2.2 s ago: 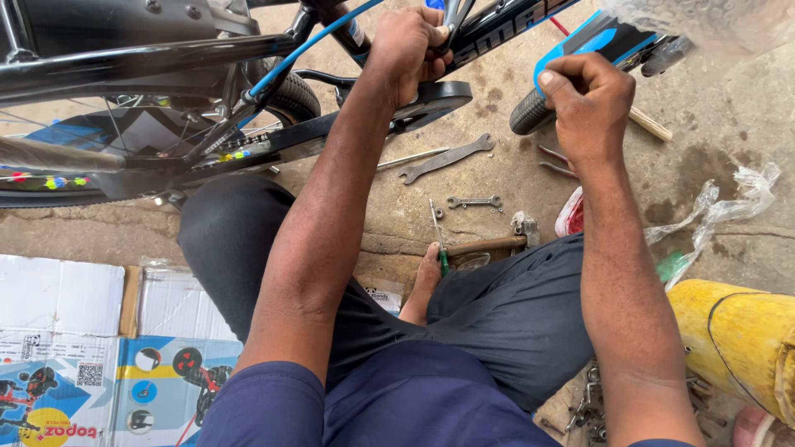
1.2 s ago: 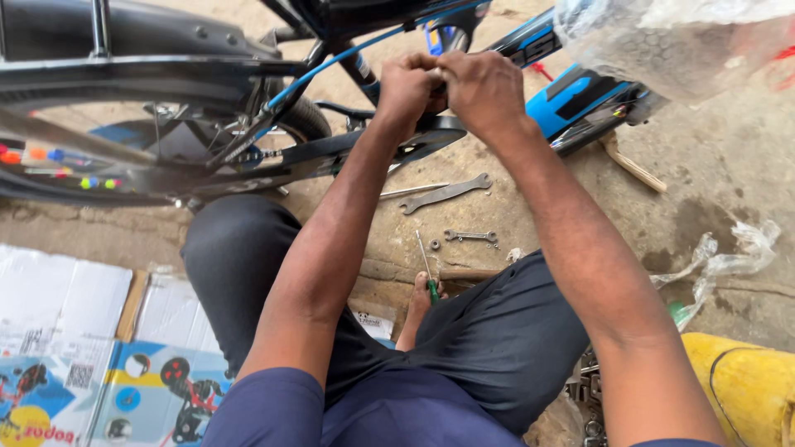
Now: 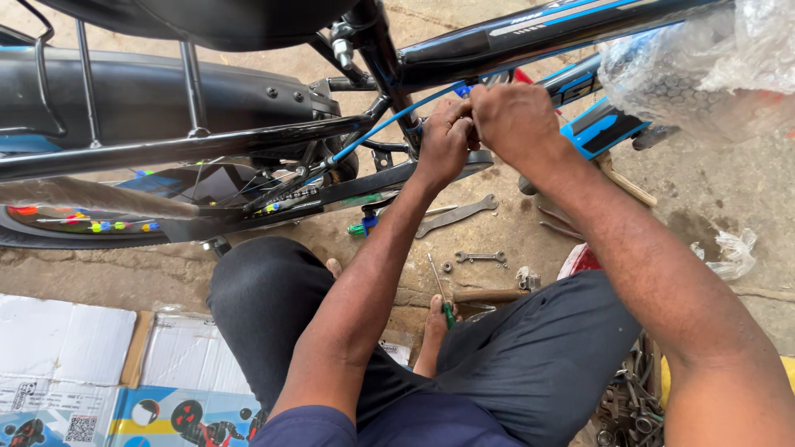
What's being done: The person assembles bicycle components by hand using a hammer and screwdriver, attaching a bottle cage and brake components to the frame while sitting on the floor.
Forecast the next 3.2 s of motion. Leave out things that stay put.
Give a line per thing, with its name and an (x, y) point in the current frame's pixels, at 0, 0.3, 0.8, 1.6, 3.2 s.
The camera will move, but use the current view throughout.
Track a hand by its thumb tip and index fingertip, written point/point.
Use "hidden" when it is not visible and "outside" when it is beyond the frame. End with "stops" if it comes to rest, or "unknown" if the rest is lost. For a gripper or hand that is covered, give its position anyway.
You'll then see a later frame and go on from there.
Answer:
left hand: (466, 119)/(482, 110) (467, 119)/(480, 108) (468, 120)/(482, 112) (463, 120)/(481, 115) (466, 118)/(468, 134)
right hand: (480, 106)/(485, 105) (479, 114)/(484, 110) (481, 114)/(489, 107) (475, 129)/(483, 119) (484, 148)/(488, 154)

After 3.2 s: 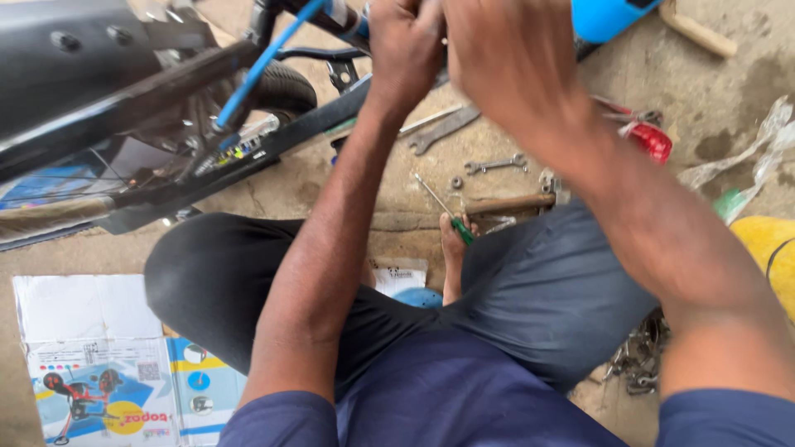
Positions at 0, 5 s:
left hand: outside/(447, 15) outside

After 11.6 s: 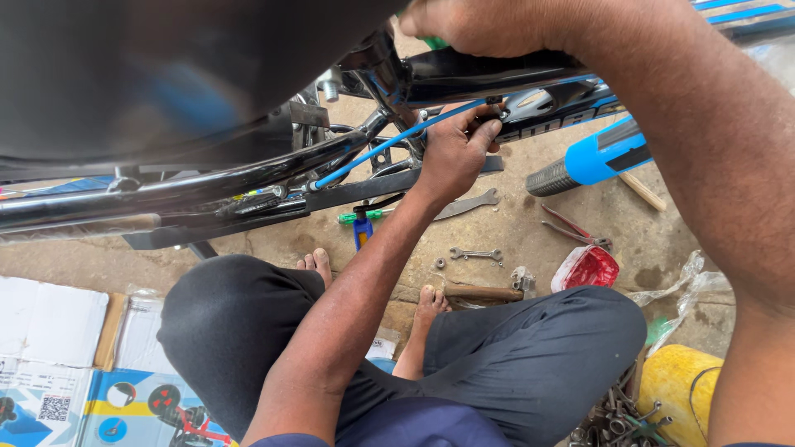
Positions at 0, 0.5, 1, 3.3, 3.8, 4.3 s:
small green-handled screwdriver: hidden hidden hidden (559, 321) (559, 321) (450, 281)

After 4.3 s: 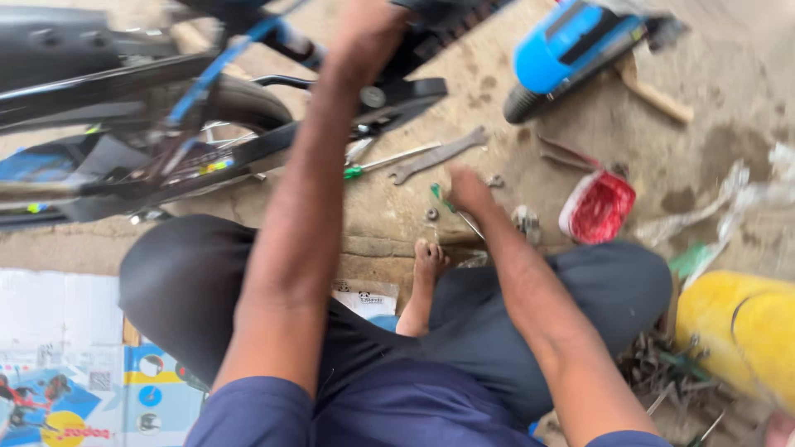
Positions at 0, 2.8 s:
small green-handled screwdriver: (455, 209) (637, 234)
right hand: (446, 191)/(449, 167) (612, 234)/(645, 217)

